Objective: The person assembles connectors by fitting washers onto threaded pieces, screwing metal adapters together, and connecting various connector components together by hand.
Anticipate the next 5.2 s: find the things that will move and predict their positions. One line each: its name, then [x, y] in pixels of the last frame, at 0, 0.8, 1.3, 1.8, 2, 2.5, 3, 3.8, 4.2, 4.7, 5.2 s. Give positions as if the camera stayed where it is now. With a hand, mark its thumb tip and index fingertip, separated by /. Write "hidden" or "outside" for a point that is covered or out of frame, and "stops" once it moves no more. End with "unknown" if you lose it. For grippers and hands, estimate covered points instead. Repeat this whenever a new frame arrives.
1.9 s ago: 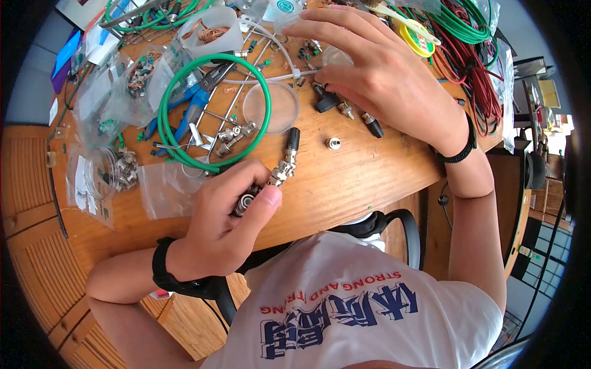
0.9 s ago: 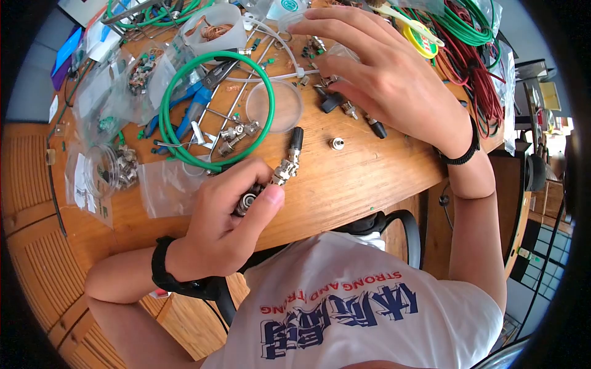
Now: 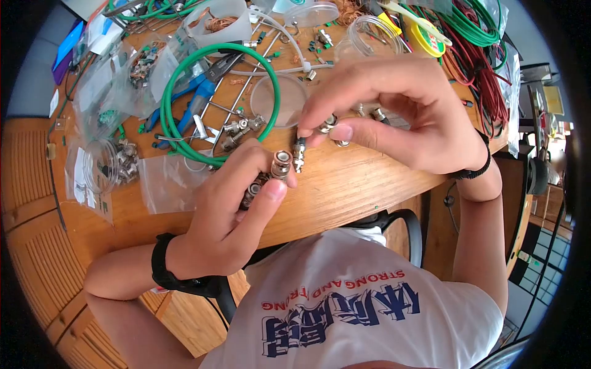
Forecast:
metal BNC connector assembly: [266, 179] [277, 189] [277, 191] [277, 192] [278, 190] [270, 190] [270, 191] [270, 189] [272, 188] stops
small silver BNC connector: [328, 123] [317, 161] [315, 170] [315, 169] [317, 163] [333, 80] [336, 75] stops
small silver BNC adapter: [359, 109] [359, 109] [359, 109] [359, 109] [359, 109] [359, 109] [359, 109] [357, 103] [353, 103] [341, 147] [336, 143]
left hand: [276, 182]/[280, 185] [287, 201]/[277, 193] unknown
right hand: [340, 137]/[319, 126] [329, 165]/[318, 150] [331, 176]/[323, 157] [331, 177]/[320, 159] [334, 172]/[328, 155] [363, 94]/[347, 66] [365, 84]/[367, 75] [375, 112]/[379, 101] [369, 110]/[370, 97] [358, 156]/[340, 134] [344, 155]/[331, 141]

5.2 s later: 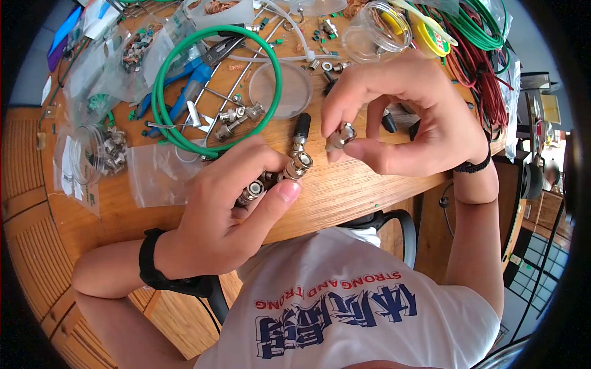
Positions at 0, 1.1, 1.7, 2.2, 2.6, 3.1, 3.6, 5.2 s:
metal BNC connector assembly: [274, 178] [276, 184] [274, 185] [274, 184] [274, 184] [320, 237] [343, 263] hidden
small silver BNC adapter: [342, 136] [345, 101] [344, 98] [344, 98] [344, 98] [344, 98] [344, 98] hidden
left hand: [286, 183]/[282, 187] [278, 188]/[265, 202] [281, 189]/[267, 199] [285, 186]/[260, 199] [284, 192]/[266, 195] [308, 266]/[319, 247] [328, 275]/[318, 262] [320, 257]/[319, 246]
right hand: [350, 148]/[338, 132] [360, 111]/[345, 91] [426, 239]/[452, 235] [539, 157]/[532, 166] [528, 260]/[508, 265] [283, 293]/[244, 252] [96, 315]/[75, 288] [92, 364]/[89, 361]

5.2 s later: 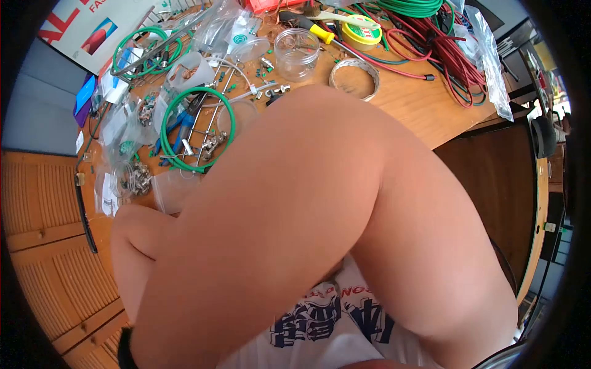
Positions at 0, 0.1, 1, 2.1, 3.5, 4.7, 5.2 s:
metal BNC connector assembly: hidden hidden [255, 199] [236, 212] [245, 202] [223, 173] [225, 175]
silver right-angle BNC adapter: [210, 143] [210, 143] [210, 143] [204, 153] [220, 146] [222, 121] [218, 133]

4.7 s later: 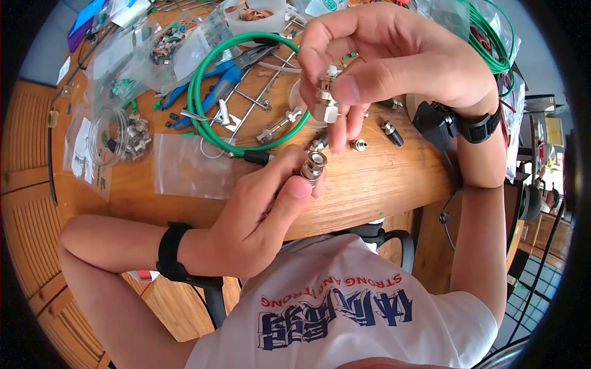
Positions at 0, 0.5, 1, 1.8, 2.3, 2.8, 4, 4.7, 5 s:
metal BNC connector assembly: [309, 172] [311, 176] [317, 198] [324, 221] [320, 211] [306, 195] [310, 192] [299, 203] [300, 201]
silver right-angle BNC adapter: [326, 100] [320, 114] [356, 164] [360, 205] [355, 204] [338, 172] [365, 149] [337, 194] [350, 190]
left hand: [301, 182]/[315, 185] [302, 184]/[314, 189] [319, 208]/[328, 197] [326, 231]/[340, 204] [323, 219]/[335, 196] [314, 197]/[312, 202] [312, 189]/[311, 206] [327, 207]/[322, 203] [332, 205]/[327, 211]
right hand: [346, 87]/[300, 85] [342, 105]/[303, 101] [367, 177]/[372, 151] [370, 212]/[362, 193] [361, 209]/[356, 193] [350, 185]/[353, 168] [366, 165]/[363, 140] [344, 202]/[348, 184] [357, 203]/[358, 182]

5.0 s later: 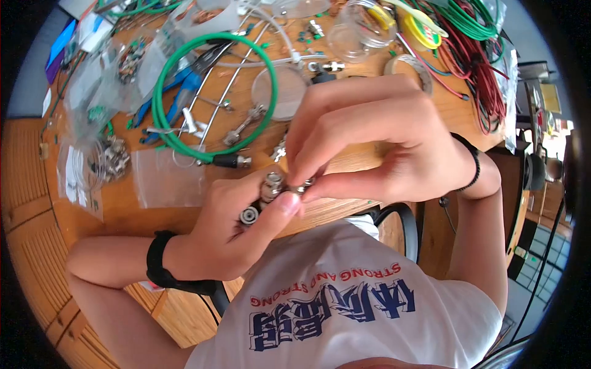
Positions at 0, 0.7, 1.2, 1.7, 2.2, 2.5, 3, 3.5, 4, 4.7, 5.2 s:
silver right-angle BNC adapter: [302, 186] [291, 185] [290, 181] [291, 183] [295, 181] [295, 181] [286, 184] [289, 186] [292, 184] stops
left hand: [294, 202]/[293, 208] [285, 205]/[284, 220] [278, 195]/[280, 211] [279, 196]/[277, 214] [279, 197]/[276, 213] [287, 199]/[274, 213] [278, 196]/[273, 218] [282, 197]/[275, 217] [282, 200]/[266, 219] [278, 198]/[272, 218] [279, 198]/[274, 218]
right hand: [312, 200]/[306, 177] [307, 194]/[293, 175] [304, 182]/[300, 162] [307, 189]/[306, 167] [309, 197]/[300, 169] [311, 201]/[300, 169] [384, 349]/[344, 360] [386, 340]/[340, 352] [316, 125]/[313, 108] [370, 319]/[294, 321] [385, 319]/[327, 336]

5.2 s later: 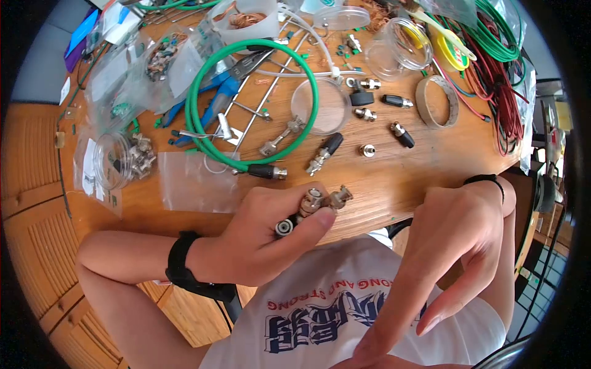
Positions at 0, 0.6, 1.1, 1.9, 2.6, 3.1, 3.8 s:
silver right-angle BNC adapter: [338, 198] [331, 202] [329, 203] [323, 202] [325, 201] [334, 199] [335, 200]
right hand: [421, 325]/[372, 342] [423, 322]/[392, 341] [433, 327]/[414, 335] [439, 316]/[426, 318] [452, 307]/[444, 306] [390, 124]/[375, 112] [405, 145]/[382, 122]

